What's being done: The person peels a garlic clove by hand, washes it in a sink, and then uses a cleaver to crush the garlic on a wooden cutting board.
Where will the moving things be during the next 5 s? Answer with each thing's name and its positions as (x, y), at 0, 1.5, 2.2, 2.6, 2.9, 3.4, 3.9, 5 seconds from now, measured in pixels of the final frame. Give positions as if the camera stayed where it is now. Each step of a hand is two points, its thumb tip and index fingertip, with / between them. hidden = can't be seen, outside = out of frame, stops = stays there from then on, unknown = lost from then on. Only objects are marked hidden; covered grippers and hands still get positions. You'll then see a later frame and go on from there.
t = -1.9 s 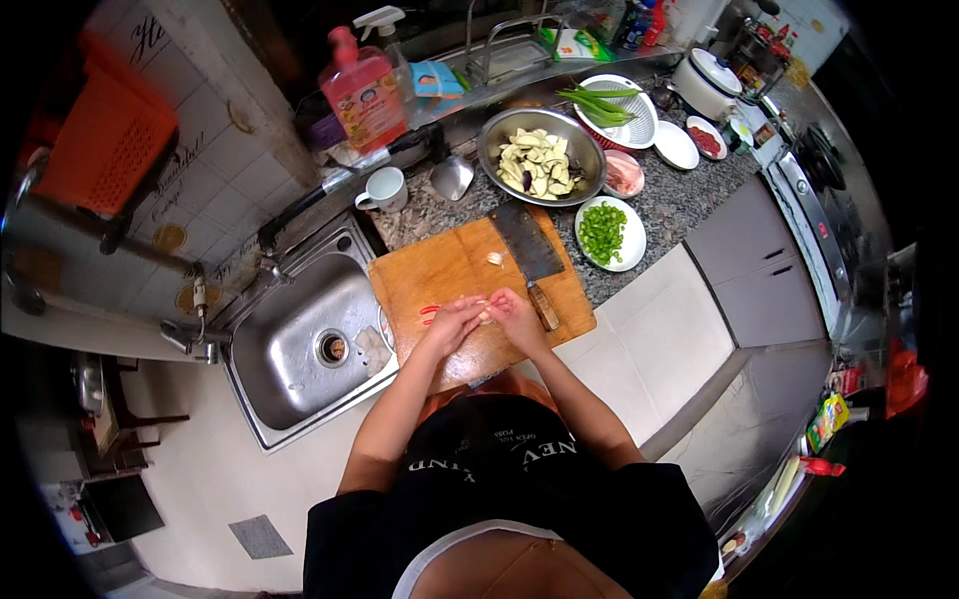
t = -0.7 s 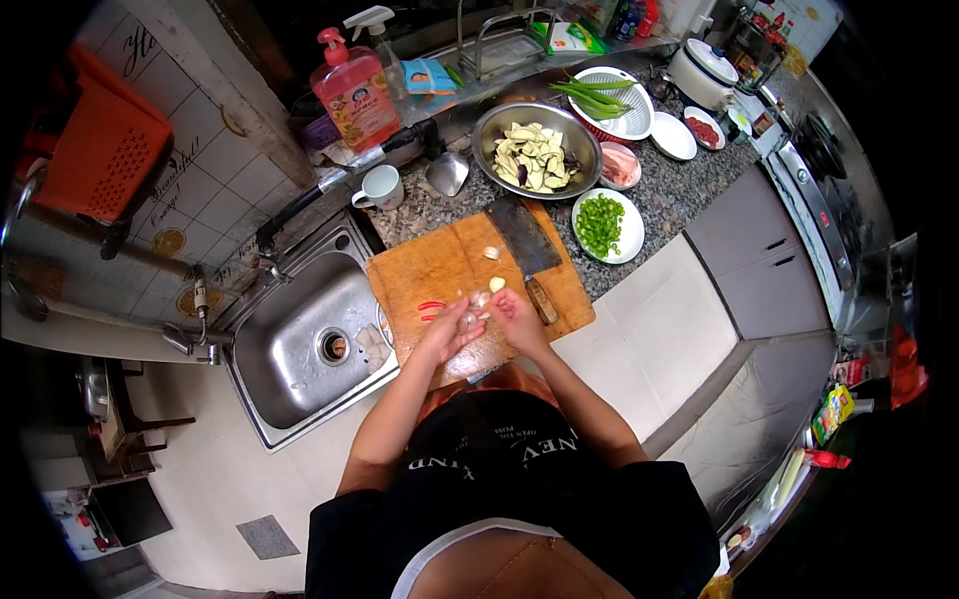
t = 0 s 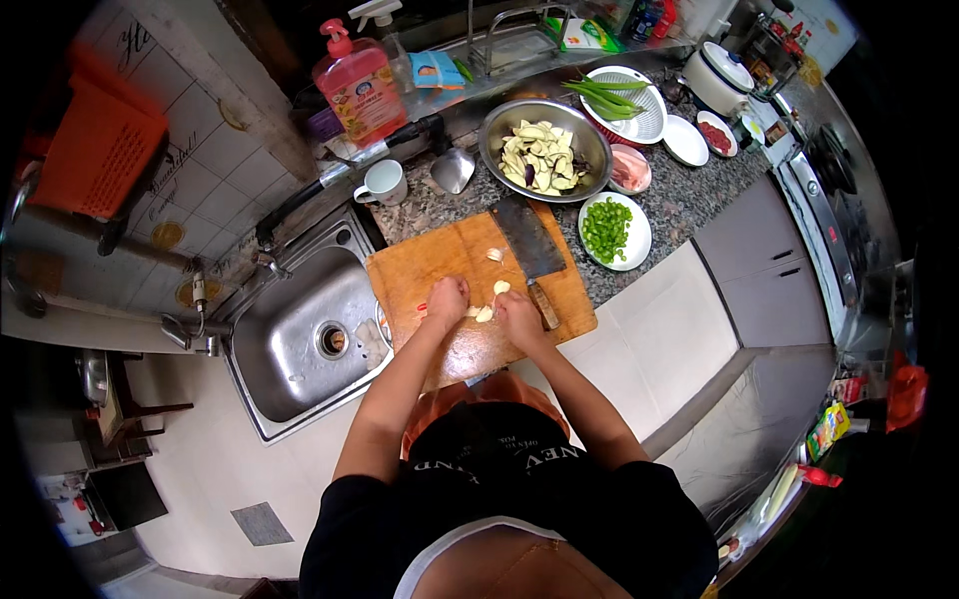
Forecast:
garlic clove: (494, 255) (481, 290) (479, 292) (488, 295) stops
papery garlic skins: hidden hidden (487, 288) (497, 276) (482, 318) (388, 408) hidden hidden
left hand: (467, 294)/(462, 293) (479, 292)/(478, 287) (472, 296)/(473, 288) (470, 291)/(475, 280) (470, 306)/(479, 301) (371, 417)/(379, 413) (357, 521)/(360, 519) (268, 420)/(270, 425)
right hand: (500, 307)/(497, 301) (488, 291)/(490, 290) (490, 288)/(491, 288) (505, 275)/(505, 276) (484, 307)/(480, 302) (524, 442)/(508, 440) outside (267, 541)/(237, 509)

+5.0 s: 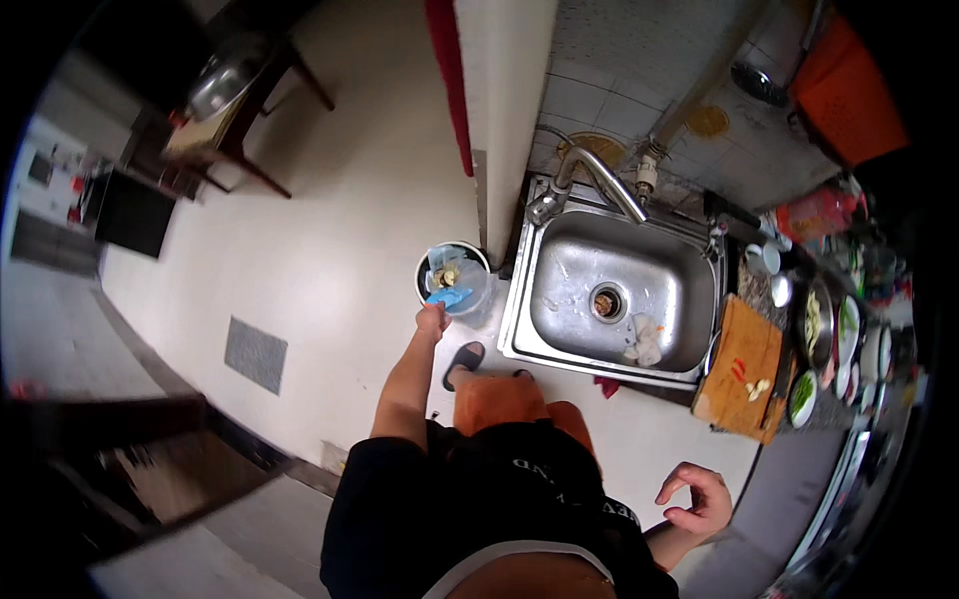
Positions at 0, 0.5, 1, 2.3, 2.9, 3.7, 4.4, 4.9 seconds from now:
small red chili peppers: (739, 370) (739, 370) (739, 370) (739, 370) (738, 374) (749, 359) (774, 377) (770, 383)
left hand: (442, 299)/(442, 305) (429, 272)/(430, 263) (430, 240)/(427, 244) (673, 414)/(670, 413) (720, 371)/(726, 361) (731, 359)/(734, 351) (757, 376)/(760, 372) (756, 383)/(760, 378)
right hand: (661, 518)/(675, 474) (563, 488)/(577, 441) (531, 513)/(562, 472) (662, 538)/(664, 531) (751, 440)/(760, 432) (776, 417)/(771, 411) stops

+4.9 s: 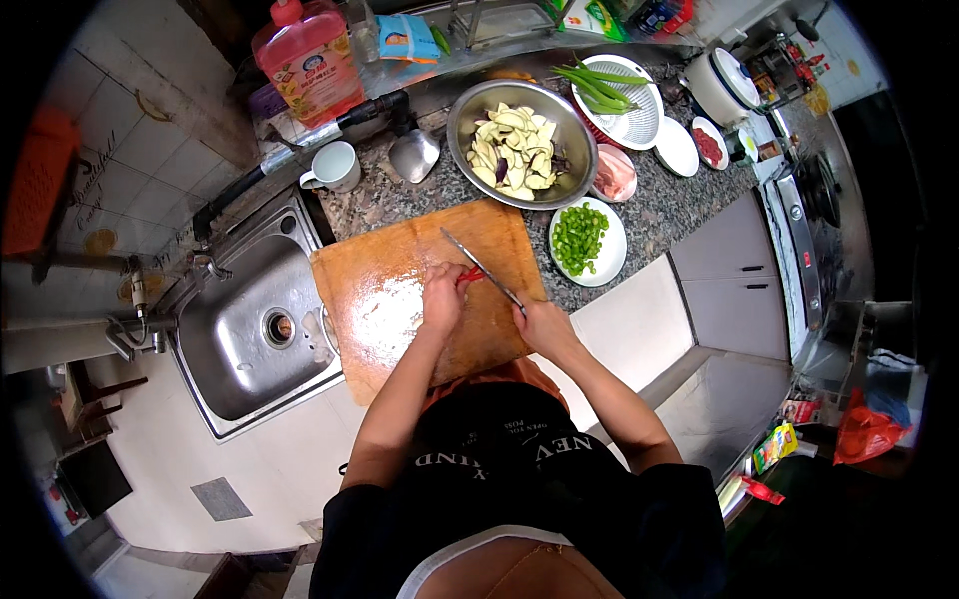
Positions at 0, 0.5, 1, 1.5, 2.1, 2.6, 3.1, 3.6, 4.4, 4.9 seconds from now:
cleaver with wooden handle: (485, 271) (478, 264) (467, 261) (460, 259) (459, 256) (455, 261) (458, 263) (460, 270) (526, 281) (504, 308)
right hand: (517, 307)/(521, 304) (509, 297)/(513, 295) (497, 294)/(502, 291) (491, 292)/(495, 287) (491, 288)/(495, 284) (487, 295)/(490, 291) (490, 298)/(494, 296) (492, 303)/(495, 300) (537, 314)/(534, 320) (509, 344)/(510, 354)

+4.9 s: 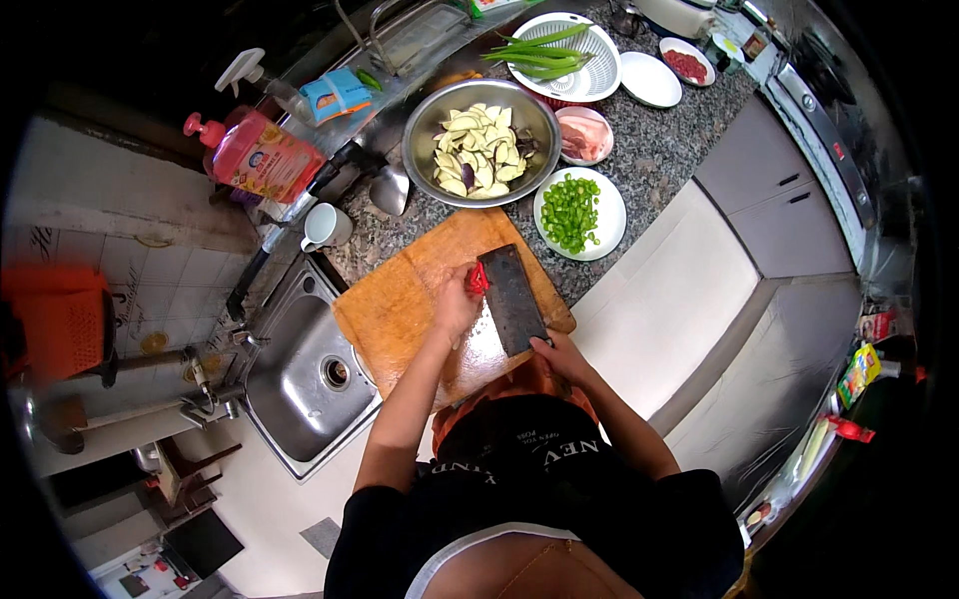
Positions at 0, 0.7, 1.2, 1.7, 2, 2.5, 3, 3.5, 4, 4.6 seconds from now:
cleaver with wooden handle: (515, 307) (599, 271) (636, 245) (660, 232) (642, 244) (503, 300) (480, 304) (455, 297) (452, 300) (462, 309)
small red chili peppers: (477, 279) (579, 228) (605, 214) stops
left hand: (476, 296)/(476, 269) (574, 245)/(578, 218) (474, 260)/(467, 251) (548, 236)/(548, 233) (568, 238)/(568, 230) (455, 325)/(445, 317) (463, 314)/(460, 309) stops
right hand: (533, 340)/(537, 350) (609, 314)/(609, 323) (647, 284)/(650, 291) (668, 277)/(667, 284) (652, 293)/(655, 299) (542, 331)/(548, 322) (520, 335)/(523, 323) (496, 320)/(496, 309) (492, 322)/(491, 311) (503, 332)/(502, 325)

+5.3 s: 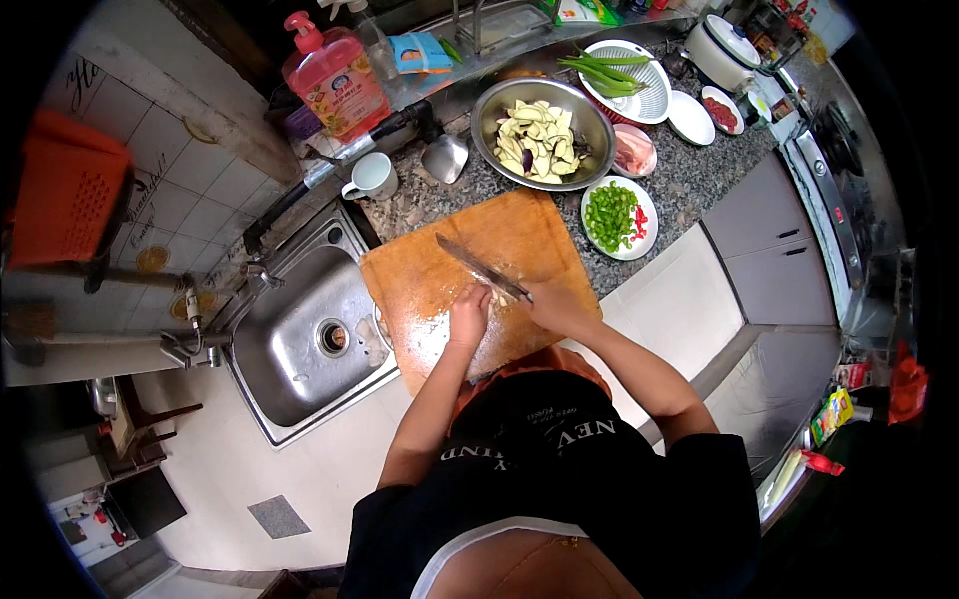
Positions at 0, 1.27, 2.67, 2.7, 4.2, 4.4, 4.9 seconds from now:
cleaver with wooden handle: (489, 271) (482, 296) (472, 299) (474, 303) (504, 280) (506, 290) (491, 282)
left hand: (489, 295)/(487, 294) (490, 316)/(483, 315) (483, 318)/(479, 318) (483, 318)/(479, 319) (479, 300)/(481, 291) (485, 301)/(482, 296) (494, 308)/(486, 300)
right hand: (519, 299)/(519, 292) (524, 323)/(524, 316) (513, 325)/(512, 318) (516, 328)/(514, 320) (541, 308)/(539, 298) (548, 314)/(541, 298) (533, 298)/(525, 287)

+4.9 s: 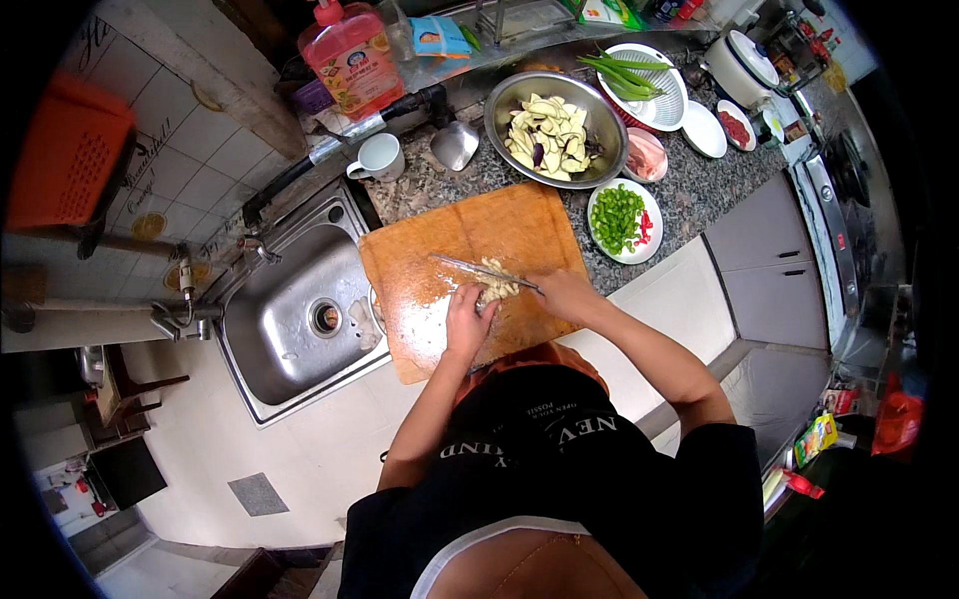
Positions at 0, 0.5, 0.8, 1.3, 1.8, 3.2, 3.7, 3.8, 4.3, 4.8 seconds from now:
cleaver with wooden handle: (491, 273) (491, 283) (478, 281) (480, 265) (484, 267) (496, 285) (471, 292) (484, 290) (514, 275) (523, 255)
left hand: (492, 299)/(485, 290) (492, 302)/(491, 301) (490, 303)/(489, 301) (484, 282)/(482, 278) (475, 285)/(471, 282) (459, 307)/(454, 315) (477, 308)/(474, 301) (474, 306)/(471, 301) (487, 304)/(496, 279) (474, 319)/(484, 290)
right hand: (533, 292)/(525, 281) (532, 305)/(524, 293) (522, 306)/(517, 296) (530, 281)/(520, 271) (530, 287)/(526, 279) (537, 310)/(532, 296) (517, 308)/(514, 301) (518, 311)/(518, 301) (534, 314)/(532, 315) (535, 295)/(532, 295)

